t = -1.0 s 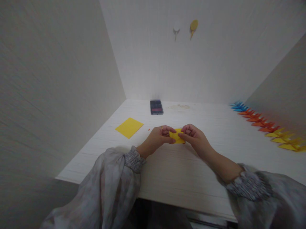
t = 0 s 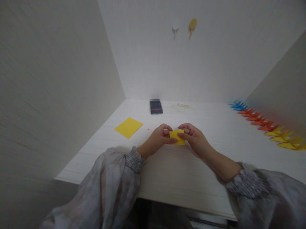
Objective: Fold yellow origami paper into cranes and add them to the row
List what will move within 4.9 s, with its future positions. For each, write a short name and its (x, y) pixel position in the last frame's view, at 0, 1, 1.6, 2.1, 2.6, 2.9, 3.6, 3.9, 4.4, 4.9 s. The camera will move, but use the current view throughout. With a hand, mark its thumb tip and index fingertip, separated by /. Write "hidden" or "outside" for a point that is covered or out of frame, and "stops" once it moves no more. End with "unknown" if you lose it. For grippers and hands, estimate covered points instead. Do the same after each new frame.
folded yellow origami paper: (177, 137) (181, 135) (181, 135) (182, 134) (176, 139) (177, 139) (175, 138) (175, 138) (178, 141) (179, 144)
right hand: (179, 133)/(179, 129) (182, 132)/(186, 127) (183, 131)/(187, 126) (183, 131)/(187, 125) (177, 135)/(181, 129) (178, 135)/(181, 128) (178, 137)/(179, 128) (179, 135)/(178, 129) (177, 136)/(178, 130) (176, 141)/(179, 137)

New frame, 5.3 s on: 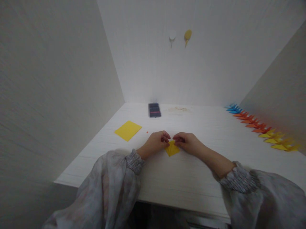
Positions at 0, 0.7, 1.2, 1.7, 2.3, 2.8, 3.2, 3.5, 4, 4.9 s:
left hand: (169, 144)/(170, 139) (168, 142)/(169, 141) (167, 142)/(170, 141) (168, 144)/(172, 146) (172, 145)/(171, 146) (170, 146)/(169, 146) (172, 143)/(170, 145) (172, 144)/(170, 146) (176, 148)/(170, 146) (178, 154)/(173, 146)
right hand: (175, 144)/(173, 141) (175, 142)/(173, 143) (177, 143)/(175, 144) (179, 146)/(174, 149) (178, 145)/(173, 147) (177, 144)/(175, 147) (178, 146)/(173, 146) (179, 147)/(174, 147) stops

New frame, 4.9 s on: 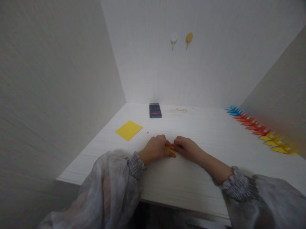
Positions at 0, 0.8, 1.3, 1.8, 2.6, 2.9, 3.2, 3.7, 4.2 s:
folded yellow origami paper: (171, 150) (173, 149) (175, 145) (173, 141) (172, 147) (172, 149) (173, 148) (174, 146) (172, 142)
left hand: (177, 157)/(172, 148) (173, 152)/(171, 142) (176, 147)/(174, 145) (176, 143)/(173, 136) (174, 144)/(171, 141) (176, 147)/(172, 142) (176, 150)/(175, 145) (175, 145)/(173, 142) (171, 143)/(173, 138)
right hand: (172, 147)/(175, 150) (174, 143)/(173, 146) (176, 139)/(177, 143) (177, 141)/(176, 135) (175, 150)/(179, 146) (176, 152)/(179, 151) (177, 150)/(178, 151) (179, 149)/(180, 148) (179, 147)/(175, 146)

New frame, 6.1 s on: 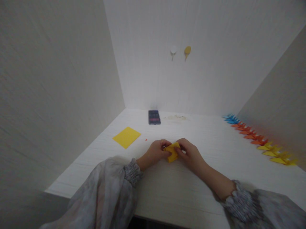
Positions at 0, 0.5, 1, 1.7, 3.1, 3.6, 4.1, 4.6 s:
left hand: (172, 154)/(173, 148) (173, 156)/(175, 148) (172, 159)/(177, 147) (173, 159)/(179, 149) (174, 146)/(177, 150) stops
right hand: (177, 148)/(175, 149) (174, 149)/(174, 149) (174, 148)/(173, 148) (175, 145)/(173, 149) (176, 146)/(175, 147) (175, 146)/(176, 147) (174, 147)/(174, 145) (170, 152)/(171, 146)

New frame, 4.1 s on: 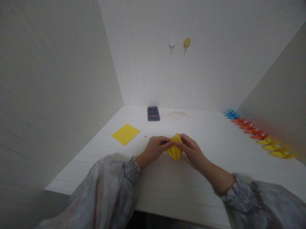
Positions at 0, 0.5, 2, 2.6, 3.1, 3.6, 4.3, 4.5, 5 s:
folded yellow origami paper: (175, 147) (174, 147) (173, 155) (173, 157) (173, 158) (173, 156) (173, 149) (171, 145) (167, 143)
left hand: (175, 143)/(177, 143) (174, 143)/(173, 143) (176, 148)/(172, 150) (176, 149)/(173, 151) (176, 151)/(173, 153) (176, 150)/(174, 151) (174, 147)/(172, 145) (171, 141)/(167, 141) (170, 139)/(169, 138)
right hand: (175, 143)/(175, 141) (170, 148)/(171, 141) (173, 144)/(173, 148) (175, 143)/(174, 147) (183, 136)/(181, 142) (172, 145)/(175, 149) (174, 141)/(173, 143) (173, 143)/(173, 141) (172, 146)/(167, 137)

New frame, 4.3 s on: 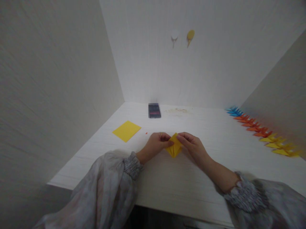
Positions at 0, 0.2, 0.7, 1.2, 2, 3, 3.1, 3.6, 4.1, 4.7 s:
folded yellow origami paper: (174, 146) (172, 141) (169, 139) (167, 139) (174, 149) (174, 152) stops
left hand: (175, 143)/(173, 142) (172, 138)/(168, 138) (172, 136)/(170, 135) (169, 132)/(168, 137) (177, 140)/(175, 144) (179, 150)/(177, 149) (179, 150)/(176, 149) stops
right hand: (176, 137)/(175, 139) (175, 139)/(174, 138) (174, 143)/(169, 133) (172, 145)/(167, 135) (177, 138)/(175, 139) (177, 138)/(176, 141) (177, 138)/(176, 141) (182, 133)/(179, 135) (177, 138)/(177, 142) (176, 139)/(176, 143)

